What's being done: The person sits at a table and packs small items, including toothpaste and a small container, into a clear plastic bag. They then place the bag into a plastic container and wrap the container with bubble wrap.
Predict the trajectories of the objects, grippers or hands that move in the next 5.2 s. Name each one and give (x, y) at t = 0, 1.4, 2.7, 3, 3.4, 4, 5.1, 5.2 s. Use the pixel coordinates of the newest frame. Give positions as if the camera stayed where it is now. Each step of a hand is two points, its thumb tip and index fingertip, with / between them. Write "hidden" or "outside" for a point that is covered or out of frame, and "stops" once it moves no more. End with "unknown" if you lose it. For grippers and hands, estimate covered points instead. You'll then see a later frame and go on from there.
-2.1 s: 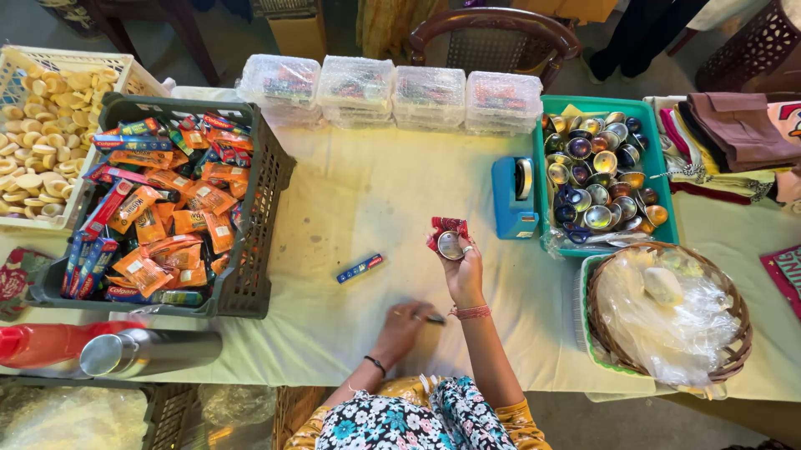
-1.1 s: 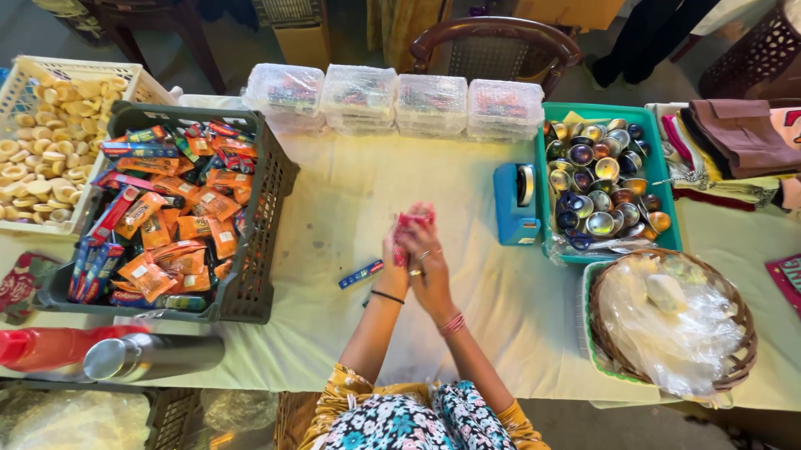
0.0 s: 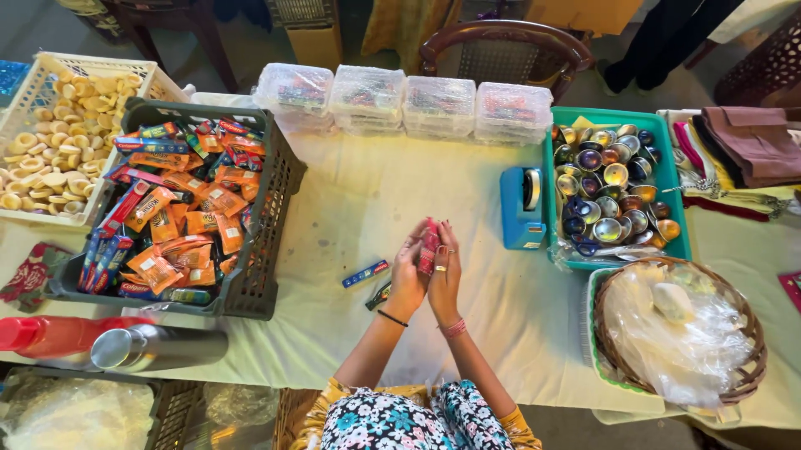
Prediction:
red patterned cloth pouch: (428, 247) (403, 268) (452, 245) (456, 248) (457, 251) (453, 256) (422, 258) (434, 258)
small blue and red toothpaste pack: (364, 273) (364, 273) (433, 275) (441, 271) (437, 275) (440, 256) (422, 243) (438, 238)
left hand: (423, 240)/(430, 222) (415, 248)/(418, 241) (438, 281)/(427, 261) (437, 283)/(423, 277) (434, 289)/(418, 288) (436, 273)/(427, 289) (419, 271)/(409, 251) (411, 265)/(397, 248)
right hand: (443, 246)/(439, 224) (418, 258)/(411, 234) (452, 246)/(443, 243) (463, 244)/(451, 241) (460, 247)/(444, 247) (456, 249)/(433, 252) (420, 256)/(411, 249) (429, 255)/(424, 251)

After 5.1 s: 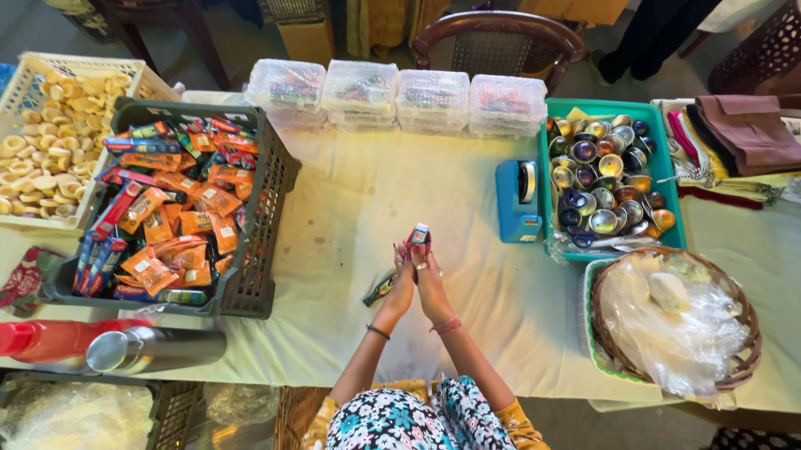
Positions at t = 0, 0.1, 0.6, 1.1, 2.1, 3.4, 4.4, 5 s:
red patterned cloth pouch: (419, 252) (431, 252) (425, 268) (445, 250) (449, 249) (529, 279) stops
small blue and red toothpaste pack: (419, 238) (435, 232) (423, 272) (420, 260) (429, 267) (400, 266) stops
white stone block: (667, 290) (667, 290) (667, 290) (667, 290) (667, 290) (682, 278) (692, 289) (736, 296)
left hand: (416, 266)/(406, 245) (409, 259)/(394, 243) (409, 254)/(414, 241) (405, 262)/(404, 251) (430, 280)/(427, 266) (455, 290)/(446, 266) (649, 303)/(666, 283) (654, 307)/(649, 299)
right hand: (417, 250)/(408, 244) (427, 249)/(421, 245) (429, 251)/(414, 277) (451, 246)/(447, 261) (445, 249)/(431, 261) (646, 285)/(689, 285) (696, 303)/(701, 306) (718, 297)/(734, 305)

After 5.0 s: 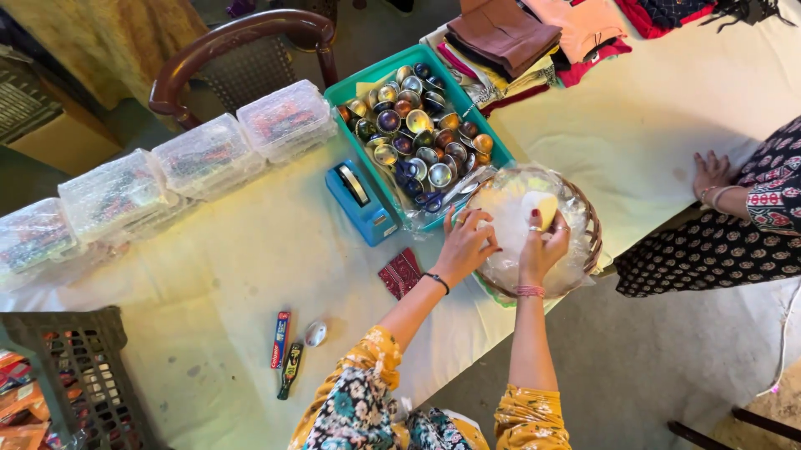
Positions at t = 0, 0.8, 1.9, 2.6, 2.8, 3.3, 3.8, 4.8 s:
small clear plastic bag: hidden (461, 231) (488, 257) (419, 322) (412, 320) (454, 269) (447, 256) (454, 289)
white stone block: (539, 209) (515, 220) (508, 216) (505, 220) (505, 220) (509, 215) (512, 210) (503, 214)
left hand: (496, 247)/(489, 243) (462, 264)/(444, 238) (483, 265)/(470, 227) (397, 329)/(401, 291) (400, 310)/(409, 303) (453, 241)/(457, 247) (432, 208)/(431, 212) (423, 260)/(429, 253)
right hand: (534, 211)/(550, 207) (497, 223)/(531, 211) (495, 225)/(519, 212) (541, 229)/(554, 228) (548, 224)/(555, 224) (534, 229)/(531, 225) (501, 222)/(508, 195) (492, 222)/(503, 199)

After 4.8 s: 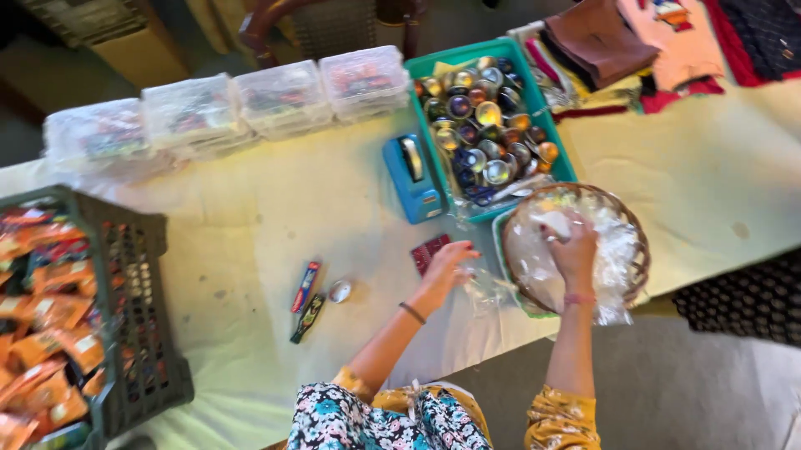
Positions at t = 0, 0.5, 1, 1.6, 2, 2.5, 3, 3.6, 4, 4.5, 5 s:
dark green sachet: (308, 318) (308, 318) (308, 314) (309, 310) (324, 249) (302, 274) (275, 292) (272, 306) (272, 318) (256, 294) (252, 308)
small clear plastic bag: (483, 285) (357, 288) (289, 300) (251, 302) (278, 302) (273, 309) (256, 321) (277, 345) (277, 328) (260, 285) (268, 298)
white stone block: (554, 225) (526, 249) stops
left hand: (461, 248)/(467, 244) (340, 302)/(347, 297) (269, 309)/(278, 297) (244, 308)/(237, 299) (283, 304)/(277, 288) (288, 311)/(277, 293) (270, 325)/(262, 306) (275, 313)/(290, 310) (249, 306)/(266, 293) (249, 314)/(252, 280) (227, 307)/(254, 280)
right hand: (541, 230)/(558, 211) (381, 257)/(380, 250) (327, 275)/(330, 262) (318, 320)/(313, 308) (317, 262)/(329, 226) (295, 292)/(295, 262) (268, 311)/(262, 273) (264, 293)/(257, 285) (272, 288)/(266, 283) (289, 288)/(302, 268) (285, 314)/(282, 309)

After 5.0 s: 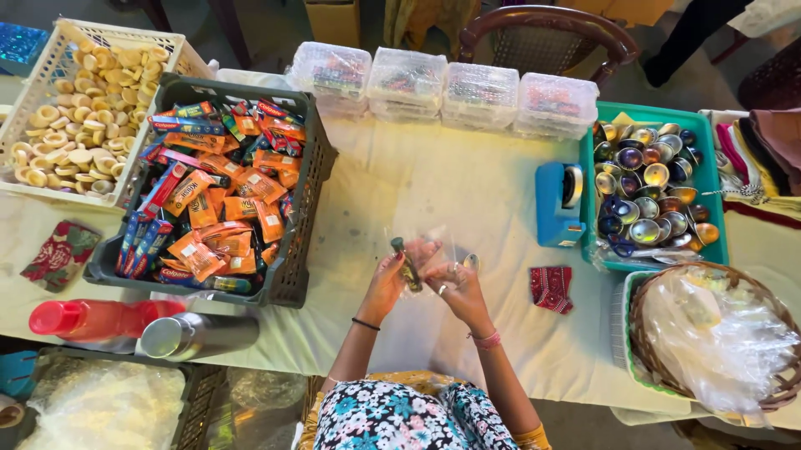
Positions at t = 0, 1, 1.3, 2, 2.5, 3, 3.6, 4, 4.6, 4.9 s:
small blue and red toothpaste pack: (428, 247) (453, 220) (453, 239) (463, 270) (450, 276) (429, 318) (420, 296) (420, 298) (423, 291) (426, 282)
dark green sachet: (405, 264) (386, 271) (398, 272) (394, 275) (414, 303) (416, 317) (405, 298) (406, 298) (409, 291) (412, 282)
small metallic cup: (468, 268) (468, 268) (468, 268) hidden hidden hidden (483, 268) (445, 266) (447, 277) (445, 278)
small clear plastic bag: (427, 260) (394, 270) (406, 278) (403, 281) (428, 308) (442, 316) (417, 302) (416, 301) (428, 287) (431, 279)
left hand: (402, 254)/(422, 240) (402, 268)/(402, 265) (416, 274)/(415, 270) (412, 275)/(412, 270) (426, 293)/(439, 283) (423, 287)/(441, 285) (426, 296)/(425, 283) (427, 299)/(426, 286) (426, 274)/(429, 271) (426, 259)/(434, 255)
right hand: (429, 280)/(429, 275) (456, 232)/(466, 220) (467, 251)/(468, 240) (479, 281)/(474, 273) (459, 271)/(470, 249) (447, 266)/(435, 273) (491, 259)/(488, 257) (450, 280)/(445, 259) (451, 289)/(443, 265) (452, 271)/(450, 264)

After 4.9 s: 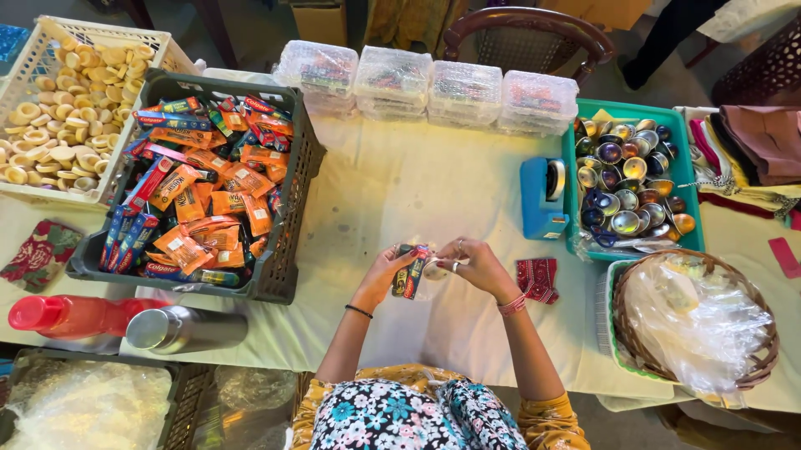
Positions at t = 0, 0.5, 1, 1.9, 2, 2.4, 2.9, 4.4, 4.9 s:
small blue and red toothpaste pack: (416, 273) (425, 267) (433, 256) (433, 256) (433, 256) (433, 256) (433, 256) (447, 249) (476, 223)
dark green sachet: (402, 273) (414, 270) (421, 256) (421, 256) (421, 256) (421, 256) (421, 256) (436, 247) (465, 217)
small metallic cup: (434, 267) (440, 275) (442, 275) (442, 275) (442, 275) (442, 275) (442, 275) (458, 265) (478, 248)
small clear plastic bag: (421, 269) (428, 266) (433, 257) (433, 257) (433, 257) (433, 257) (433, 257) (448, 247) (479, 222)
clear plastic container: hidden hidden hidden outside outside outside outside (411, 269) (426, 273)
left hand: (416, 252)/(423, 248) (405, 243)/(412, 243) (388, 301)/(389, 291) (272, 420)/(251, 429) (255, 409)/(223, 427) (264, 423)/(217, 435) (265, 445)/(249, 433) (371, 278)/(358, 268) (399, 287)/(388, 281)
right hand: (442, 263)/(440, 256) (441, 259)/(441, 243) (465, 262)/(478, 235) (449, 317)/(461, 299) (450, 323)/(462, 306) (449, 328)/(460, 311) (443, 327)/(456, 310) (476, 240)/(470, 235) (516, 224)/(510, 224)

